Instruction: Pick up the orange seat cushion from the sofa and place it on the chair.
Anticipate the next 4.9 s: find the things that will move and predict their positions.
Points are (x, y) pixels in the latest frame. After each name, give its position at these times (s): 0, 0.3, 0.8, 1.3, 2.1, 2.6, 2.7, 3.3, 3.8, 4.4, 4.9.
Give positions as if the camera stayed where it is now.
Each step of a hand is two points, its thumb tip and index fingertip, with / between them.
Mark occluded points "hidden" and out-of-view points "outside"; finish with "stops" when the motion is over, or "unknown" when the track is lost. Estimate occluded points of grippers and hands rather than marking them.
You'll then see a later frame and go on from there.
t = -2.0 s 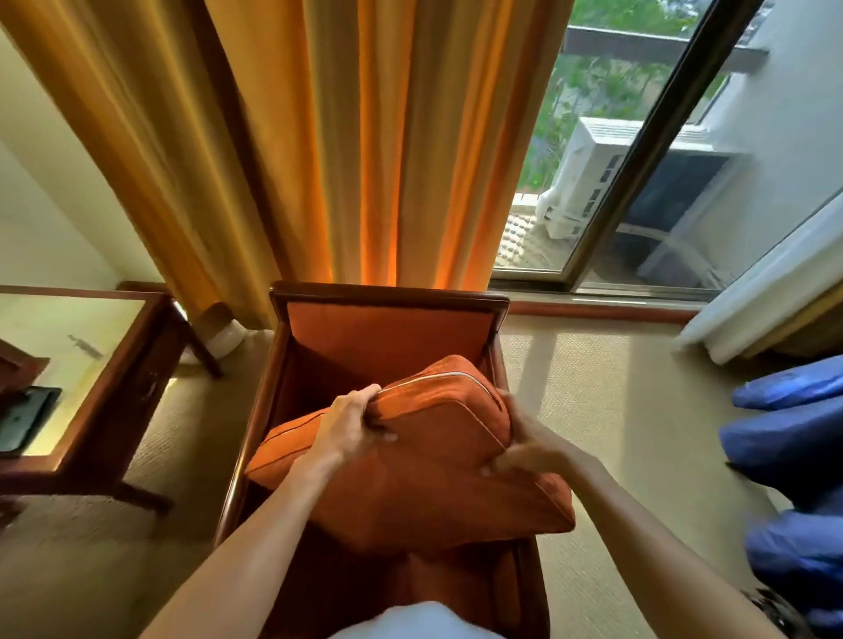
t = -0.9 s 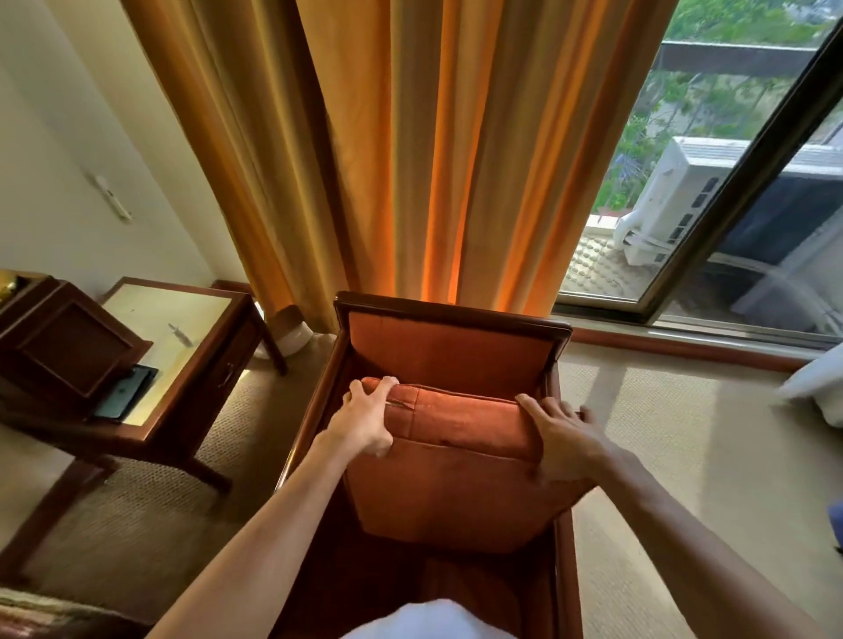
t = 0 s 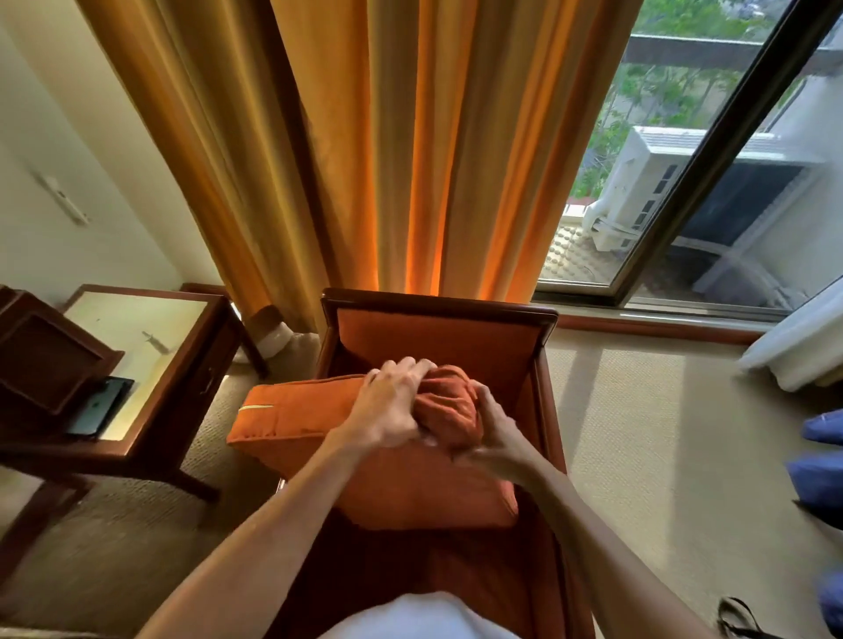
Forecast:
orange cushion: (389, 451) (318, 444) (308, 440) (273, 447) (208, 556) (183, 617) outside outside hidden outside outside
left hand: (438, 446)/(435, 372) (253, 430)/(243, 354) (205, 429)/(177, 313) (279, 465)/(266, 376) (226, 552)/(184, 478) (209, 612)/(126, 543) outside/(119, 579) outside unknown
right hand: (444, 463)/(457, 384) (339, 460)/(347, 372) (373, 449)/(376, 390) (306, 465)/(321, 378) (254, 531)/(248, 446) (234, 592)/(200, 484) (225, 615)/(184, 510) outside unknown

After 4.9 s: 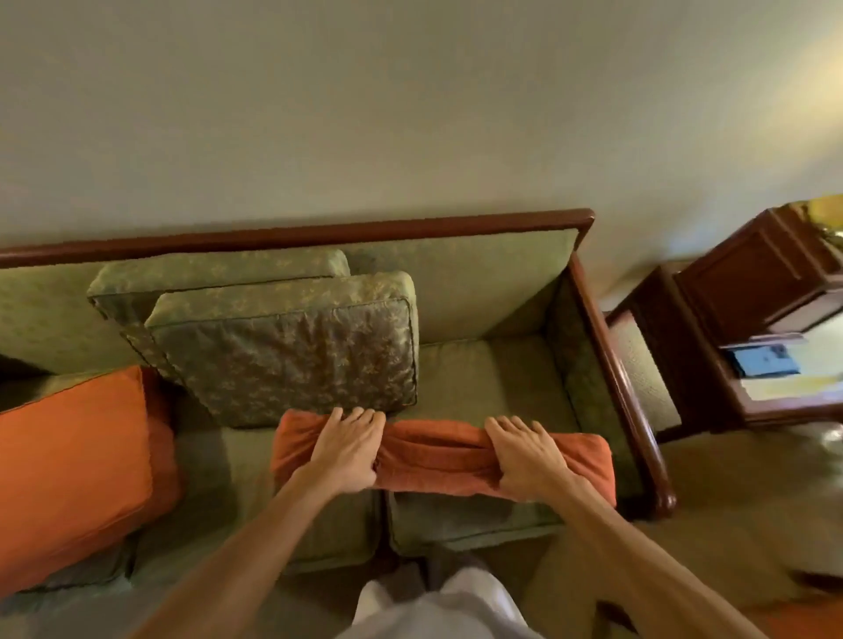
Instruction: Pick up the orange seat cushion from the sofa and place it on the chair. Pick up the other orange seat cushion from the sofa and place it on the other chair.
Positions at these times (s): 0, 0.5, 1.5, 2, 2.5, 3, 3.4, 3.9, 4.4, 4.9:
orange cushion: (441, 458) outside outside outside outside outside hidden hidden hidden hidden
left hand: (371, 467)/(378, 423) outside outside outside outside outside outside outside outside outside
right hand: (472, 483)/(483, 431) outside outside outside outside outside outside outside outside outside

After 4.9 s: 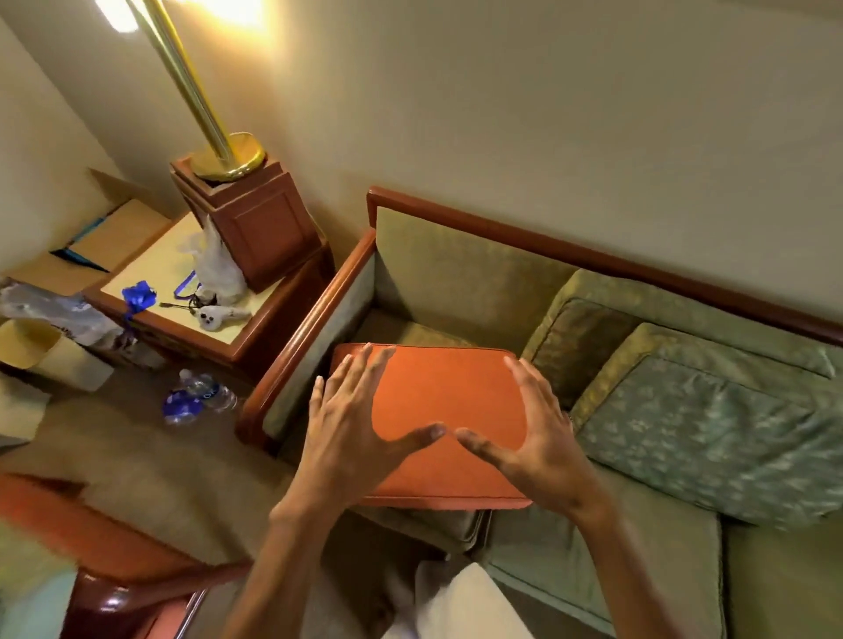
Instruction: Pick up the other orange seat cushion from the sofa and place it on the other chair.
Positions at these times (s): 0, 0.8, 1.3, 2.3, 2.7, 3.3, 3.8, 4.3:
orange cushion: (437, 422) (421, 417) (440, 384) (446, 428) (454, 439) (557, 421) (529, 418) (546, 428)
left hand: (445, 426)/(389, 340) (381, 350)/(383, 341) (395, 328)/(399, 326) (393, 418)/(393, 348) (585, 505)/(591, 435) (463, 431)/(473, 335) (480, 409)/(494, 300) (650, 468)/(665, 363)
right hand: (461, 436)/(510, 351) (448, 349)/(448, 350) (483, 339)/(479, 346) (554, 491)/(585, 415) (584, 486)/(599, 440) (500, 432)/(527, 338) (613, 464)/(642, 370) (639, 454)/(669, 370)

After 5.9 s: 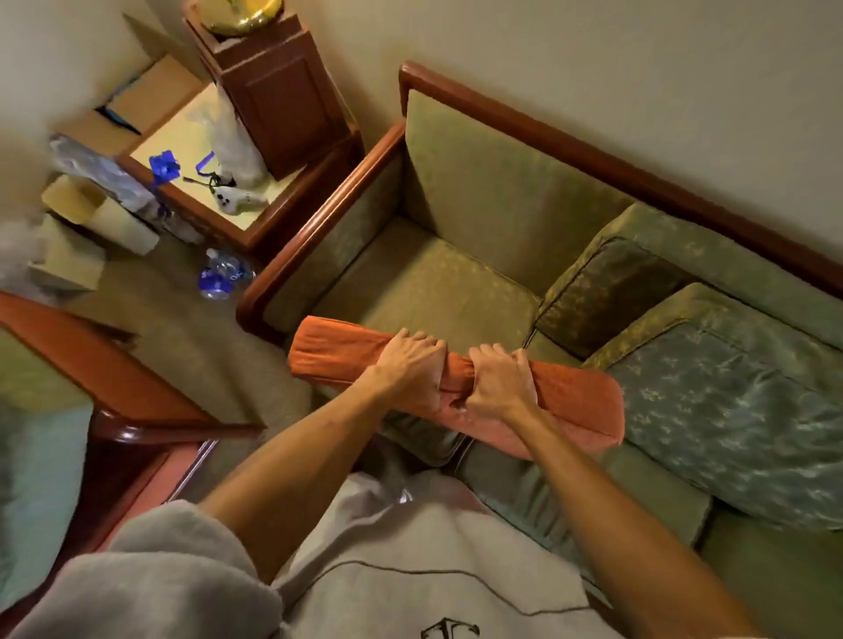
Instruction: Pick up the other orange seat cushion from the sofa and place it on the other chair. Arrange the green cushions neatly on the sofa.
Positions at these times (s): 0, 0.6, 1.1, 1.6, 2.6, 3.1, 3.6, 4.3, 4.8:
orange cushion: (454, 389) (190, 494) outside outside outside outside outside stops
green patterned cushion: (37, 455) (37, 455) (37, 455) (37, 455) (37, 455) (37, 455) (39, 457) outside outside
left hand: (464, 412)/(441, 363) (58, 622)/(48, 542) outside outside outside outside outside outside outside
right hand: (460, 402)/(471, 373) (44, 632)/(65, 529) outside outside outside outside outside outside outside

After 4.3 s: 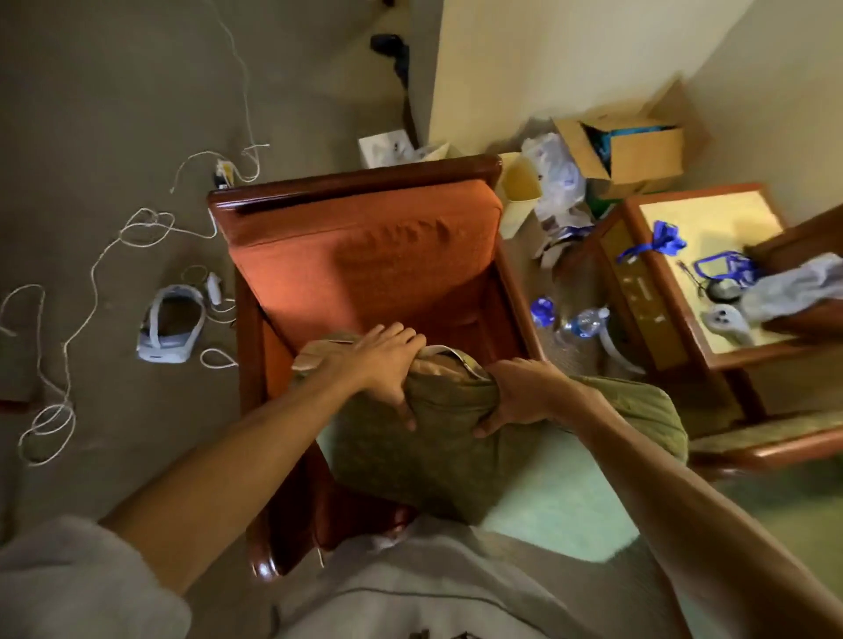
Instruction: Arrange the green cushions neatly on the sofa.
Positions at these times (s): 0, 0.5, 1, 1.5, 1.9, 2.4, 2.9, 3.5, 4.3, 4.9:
green patterned cushion: (487, 448) (638, 557) outside outside outside (836, 626) outside outside outside outside
left hand: (417, 430)/(423, 347) (623, 593)/(721, 470) outside outside outside outside outside outside outside outside
right hand: (470, 437)/(477, 395) outside/(753, 595) outside outside outside outside outside outside outside outside

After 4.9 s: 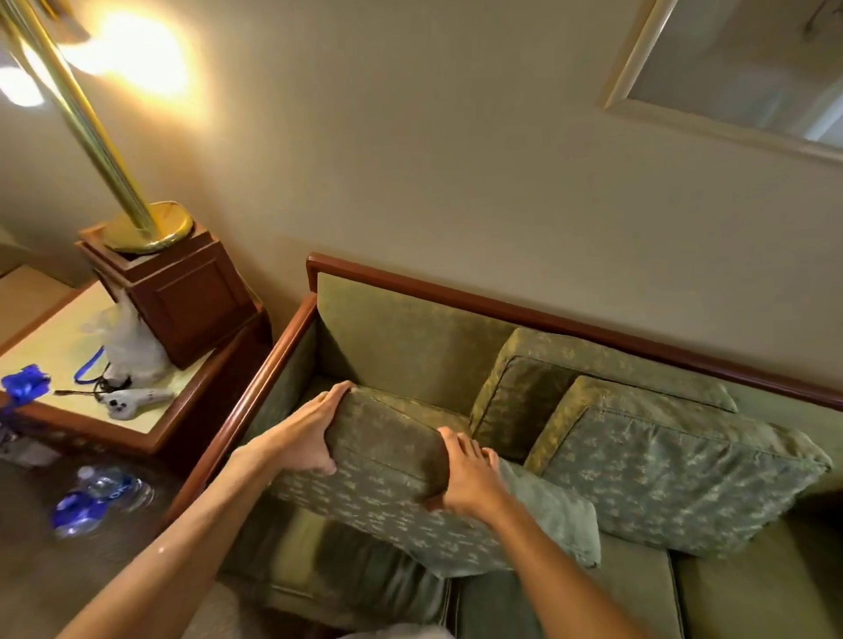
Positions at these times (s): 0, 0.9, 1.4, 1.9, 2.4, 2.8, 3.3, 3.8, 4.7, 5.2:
green patterned cushion: (415, 487) (389, 502) (394, 404) (396, 420) (404, 404) (406, 421) (405, 405) (407, 397) (372, 351) (372, 351)
left hand: (342, 475)/(356, 382) (323, 446)/(331, 393) (342, 334)/(349, 298) (360, 321)/(361, 289) (359, 309)/(363, 277) (358, 325)/(363, 290) (368, 322)/(383, 272) (351, 300)/(354, 271) (651, 449)/(612, 368) outside/(783, 457)
right hand: (418, 504)/(442, 421) (440, 468)/(447, 423) (436, 345)/(448, 312) (427, 335)/(448, 310) (434, 327)/(455, 303) (422, 348)/(450, 322) (419, 334)/(431, 289) (454, 334)/(477, 305) (744, 511)/(786, 514) outside

